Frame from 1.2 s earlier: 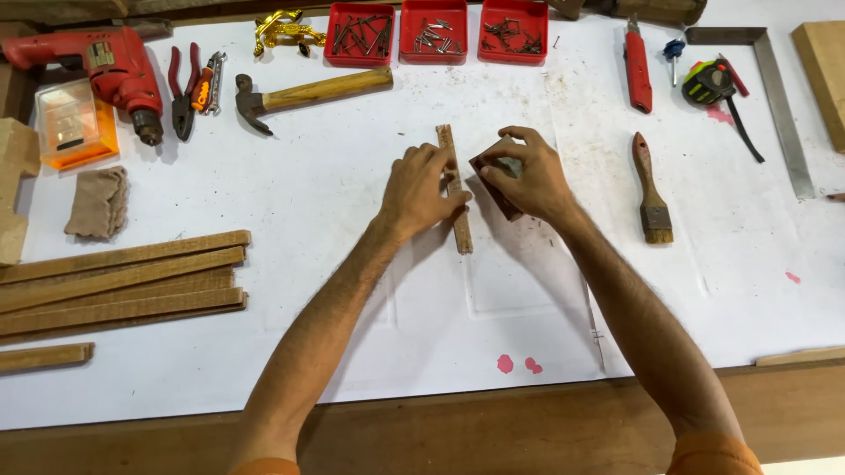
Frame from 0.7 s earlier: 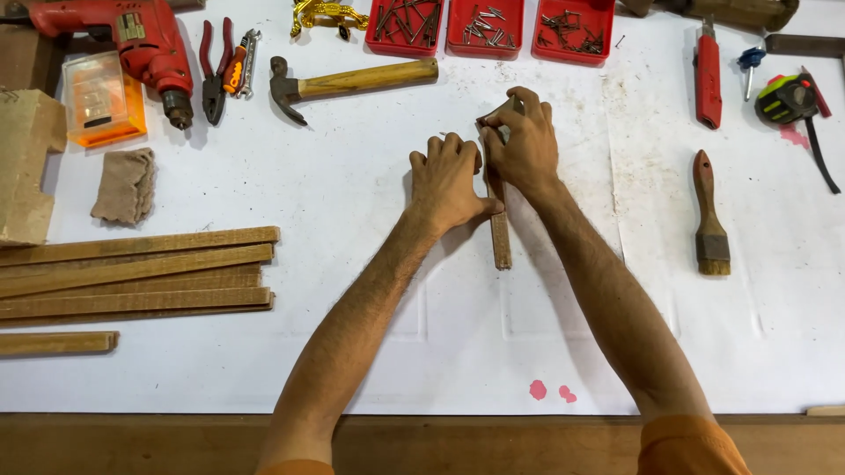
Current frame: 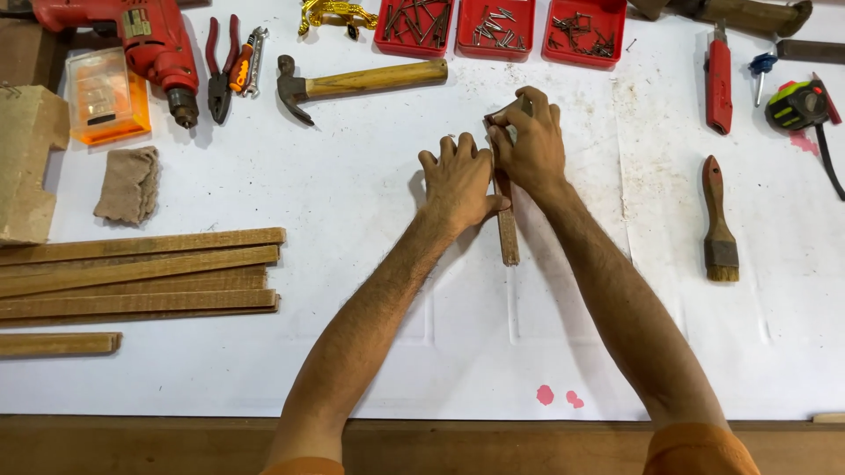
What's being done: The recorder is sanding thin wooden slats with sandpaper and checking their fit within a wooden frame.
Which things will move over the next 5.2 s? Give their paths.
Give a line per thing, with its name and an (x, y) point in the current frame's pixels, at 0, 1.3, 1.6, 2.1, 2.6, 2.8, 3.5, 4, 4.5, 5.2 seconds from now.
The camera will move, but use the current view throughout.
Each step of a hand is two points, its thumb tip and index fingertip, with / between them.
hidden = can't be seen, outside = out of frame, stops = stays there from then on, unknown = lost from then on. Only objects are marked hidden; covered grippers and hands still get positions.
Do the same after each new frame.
dark brown sandpaper block: (507, 128) (517, 140) (513, 136) (518, 152) (517, 161) (512, 136) (508, 108) (510, 116) (524, 168) (517, 206)
left hand: (510, 213)/(483, 176) (512, 213)/(488, 167) (509, 214)/(493, 161) (509, 214)/(489, 170) (511, 216)/(494, 171) (510, 216)/(491, 168) (510, 213)/(486, 186) (506, 214)/(488, 187) (513, 211)/(490, 167) (498, 253)/(497, 158)
right hand: (493, 133)/(499, 125) (502, 144)/(507, 137) (500, 138)/(504, 130) (503, 164)/(503, 157) (505, 169)/(504, 160) (494, 145)/(496, 137) (492, 116)/(498, 110) (492, 128)/(497, 120) (513, 185)/(509, 175) (504, 220)/(502, 209)

